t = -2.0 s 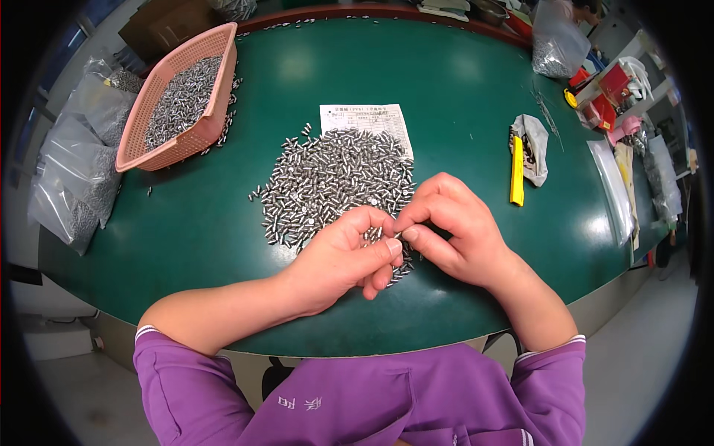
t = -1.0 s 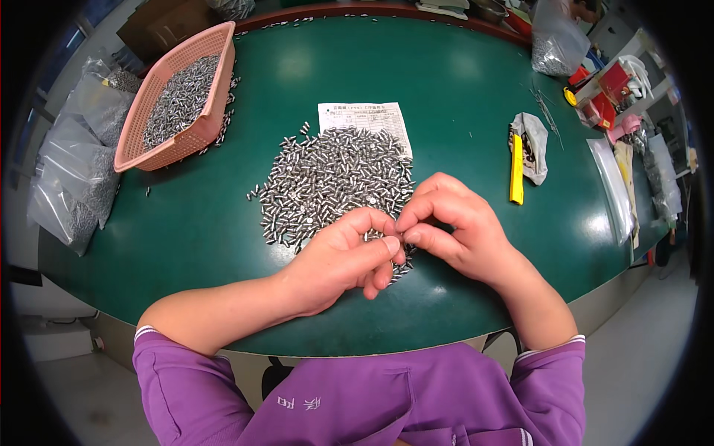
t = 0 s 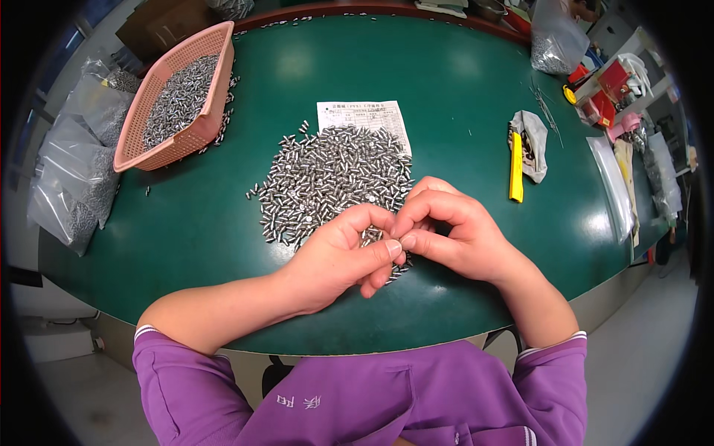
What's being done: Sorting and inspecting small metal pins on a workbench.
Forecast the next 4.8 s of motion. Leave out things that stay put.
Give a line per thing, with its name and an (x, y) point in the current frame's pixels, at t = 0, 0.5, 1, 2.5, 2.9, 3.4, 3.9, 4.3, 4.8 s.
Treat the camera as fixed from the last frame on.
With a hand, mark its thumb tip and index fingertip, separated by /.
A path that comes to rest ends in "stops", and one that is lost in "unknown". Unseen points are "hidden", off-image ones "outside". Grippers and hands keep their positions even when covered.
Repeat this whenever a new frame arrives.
small silver metal pin: hidden hidden hidden hidden (409, 205) (392, 231) hidden hidden hidden
left hand: (397, 241)/(400, 235) (376, 219)/(398, 232) (392, 237)/(399, 237) (376, 219)/(395, 233) (386, 227)/(396, 234) (385, 229)/(398, 234) (382, 228)/(399, 235) (388, 230)/(394, 240) (389, 232)/(397, 236)
right hand: (405, 238)/(401, 229) (428, 202)/(424, 190) (407, 230)/(400, 221) (425, 205)/(419, 195) (422, 208)/(420, 199) (425, 198)/(420, 188) (419, 211)/(415, 199) (418, 212)/(416, 204) (415, 211)/(409, 201)

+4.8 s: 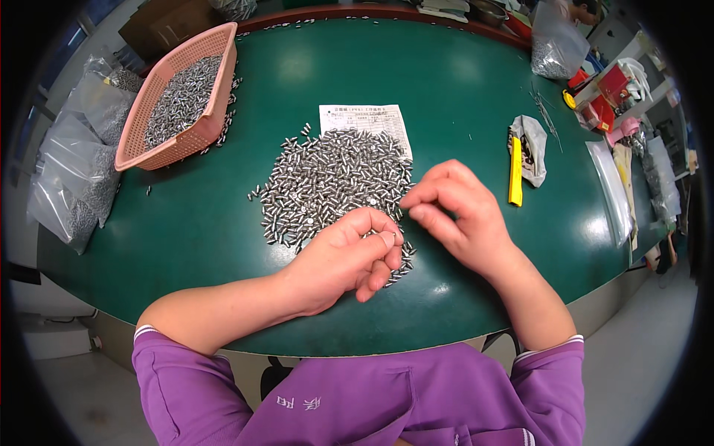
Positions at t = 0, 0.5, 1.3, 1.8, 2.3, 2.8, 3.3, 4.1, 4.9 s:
small silver metal pin: hidden (407, 209) (403, 226) hidden hidden hidden hidden hidden hidden
small silver metal pin: hidden hidden hidden hidden hidden (408, 214) (400, 228) hidden hidden
left hand: (391, 234)/(398, 239) (390, 233)/(400, 242) (388, 230)/(397, 229) (380, 222)/(397, 234) (390, 231)/(397, 231) (383, 223)/(397, 229) (390, 232)/(396, 230) (392, 232)/(397, 229) (384, 221)/(394, 235)
right hand: (417, 214)/(410, 204) (421, 211)/(419, 201) (409, 229)/(408, 217) (427, 203)/(426, 192) (407, 230)/(404, 221) (421, 216)/(421, 205) (408, 227)/(406, 217) (406, 232)/(406, 222) (423, 207)/(423, 198)

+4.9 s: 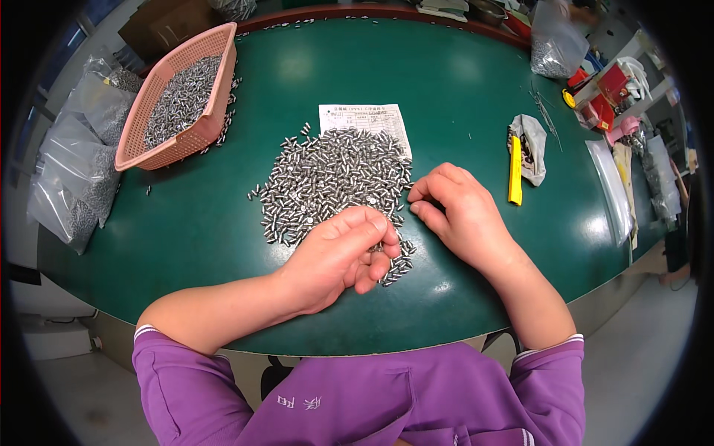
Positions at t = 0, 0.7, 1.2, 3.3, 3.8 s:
handful of small metal pins: (376, 248) (366, 259) hidden (374, 252) (376, 256)
right hand: (422, 206)/(423, 197) (423, 205)/(422, 194) (410, 222)/(406, 213) (432, 188)/(425, 173) (422, 202)/(421, 191)

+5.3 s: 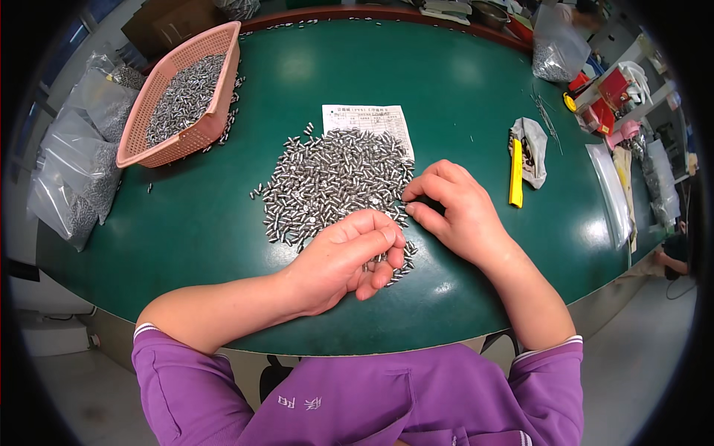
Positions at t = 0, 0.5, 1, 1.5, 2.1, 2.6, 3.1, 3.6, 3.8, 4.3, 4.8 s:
handful of small metal pins: (376, 260) (376, 257) (375, 254) (375, 261) (374, 254) (374, 248) (372, 252) (371, 257) (373, 250) (368, 259) (362, 256)
small silver metal pin: (404, 204) (401, 225) (388, 236) hidden hidden hidden hidden hidden hidden hidden hidden
small silver metal pin: hidden hidden hidden hidden hidden (404, 213) (406, 222) (395, 227) hidden hidden hidden
left hand: (390, 229)/(400, 241) (393, 232)/(399, 232) (383, 222)/(401, 235) (392, 233)/(398, 241) (393, 228)/(398, 228) (382, 220)/(399, 225) (391, 232)/(401, 231) (388, 225)/(400, 228) (378, 218)/(397, 234) (387, 221)/(402, 244) (378, 230)/(396, 236)
right hand: (418, 207)/(418, 197) (412, 219)/(416, 210) (423, 207)/(415, 196) (420, 205)/(419, 193) (404, 230)/(401, 220) (417, 217)/(414, 205) (412, 220)/(410, 215) (415, 217)/(409, 205) (434, 190)/(422, 169) (424, 199)/(408, 181) (433, 188)/(414, 170)

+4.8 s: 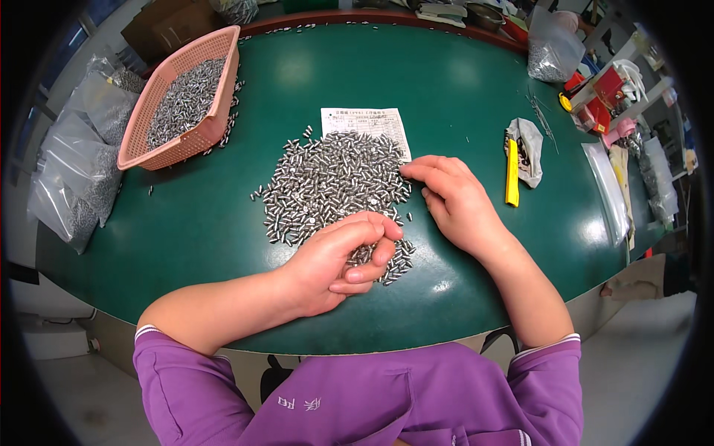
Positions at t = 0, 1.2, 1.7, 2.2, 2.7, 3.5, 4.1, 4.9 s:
small silver metal pin: hidden hidden (423, 179) (419, 183) (392, 178) (391, 218) (383, 217) hidden
small silver metal pin: hidden hidden hidden hidden hidden hidden (411, 195) (393, 224)
right hand: (429, 189)/(410, 170) (425, 197)/(420, 184) (434, 170)/(421, 153) (428, 188)/(428, 179) (408, 178)/(409, 169) (398, 216)/(391, 210) (428, 194)/(426, 182) (403, 226)/(404, 212)

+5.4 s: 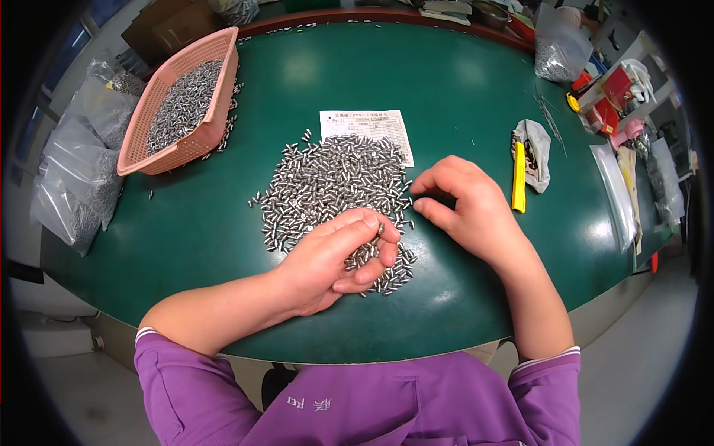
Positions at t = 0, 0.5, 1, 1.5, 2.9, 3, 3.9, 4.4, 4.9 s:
small silver metal pin: (411, 201) (398, 224) (382, 230) hidden hidden hidden hidden hidden hidden
small silver metal pin: (412, 224) (411, 224) (410, 224) (394, 238) hidden hidden hidden hidden hidden
left hand: (375, 218)/(394, 236) (385, 232)/(394, 232) (377, 225)/(393, 235) (391, 241)/(396, 234) (373, 221)/(392, 234) (374, 221)/(392, 234) (377, 219)/(394, 228) (369, 221)/(394, 243) (386, 233)/(395, 233)
right hand: (426, 202)/(426, 189) (406, 224)/(405, 214) (422, 230)/(424, 215) (403, 234)/(400, 226) (422, 205)/(413, 194) (422, 207)/(415, 196) (415, 203)/(415, 194) (395, 249)/(393, 235) (397, 236)/(393, 228)

